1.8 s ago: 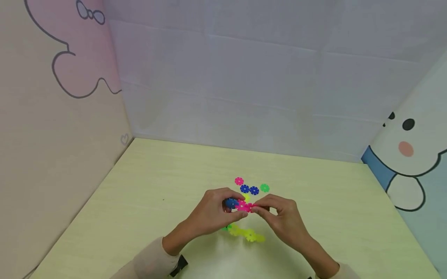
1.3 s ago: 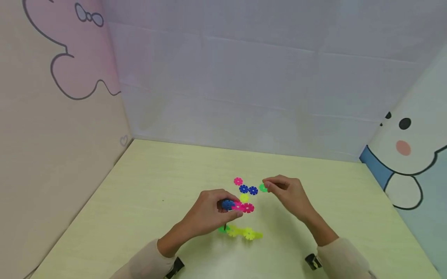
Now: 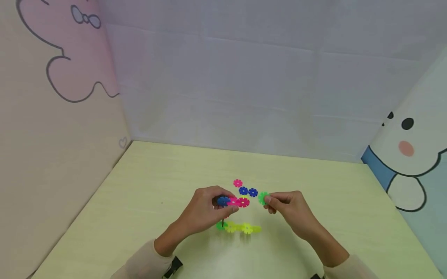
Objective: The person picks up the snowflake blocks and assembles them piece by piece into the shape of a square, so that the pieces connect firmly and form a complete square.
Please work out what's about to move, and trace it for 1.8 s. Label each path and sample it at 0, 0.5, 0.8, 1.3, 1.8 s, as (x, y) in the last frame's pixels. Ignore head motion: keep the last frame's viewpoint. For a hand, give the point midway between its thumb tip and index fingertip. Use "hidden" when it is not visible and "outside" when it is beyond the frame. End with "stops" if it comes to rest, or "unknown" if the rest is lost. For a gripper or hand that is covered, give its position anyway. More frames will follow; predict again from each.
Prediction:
multicolored snowflake block chain: (225, 223) (231, 223) (236, 222) (237, 222) (239, 213)
pink snowflake block: (233, 201) (238, 204) (239, 205) (240, 209) (236, 209)
green snowflake block: (264, 198) (261, 204) (259, 205) (258, 207) (254, 208)
left hand: (235, 206) (240, 207) (241, 209) (241, 212) (250, 210)
right hand: (262, 201) (259, 206) (257, 206) (256, 208) (252, 209)

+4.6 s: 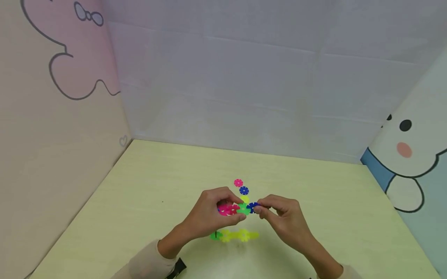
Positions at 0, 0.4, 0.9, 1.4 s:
multicolored snowflake block chain: (226, 231) (226, 230) (226, 226) (238, 229)
blue snowflake block: (253, 207) (253, 207) (250, 205) (243, 206)
right hand: (253, 210) (253, 210) (251, 208) (253, 191)

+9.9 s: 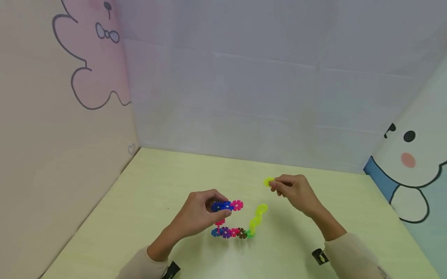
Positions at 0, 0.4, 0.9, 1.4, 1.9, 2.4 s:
multicolored snowflake block chain: (233, 232) (238, 228) (238, 227) (243, 229) (238, 231) (233, 237)
blue snowflake block: (217, 206) (222, 205) (225, 209) (229, 211) hidden hidden
blue snowflake block: (226, 206) (232, 205) (234, 209) (239, 211) (235, 213) (229, 211)
pink snowflake block: (237, 205) (242, 204) (245, 209) (249, 210) (244, 212) (237, 210)
yellow snowflake block: (270, 182) (258, 205) (256, 208) (257, 210) (253, 212) (247, 210)
left hand: (228, 210) (233, 208) (236, 212) (239, 214) (249, 213) (245, 213)
right hand: (268, 189) (258, 210) (257, 214) (256, 213) (251, 214) (265, 201)

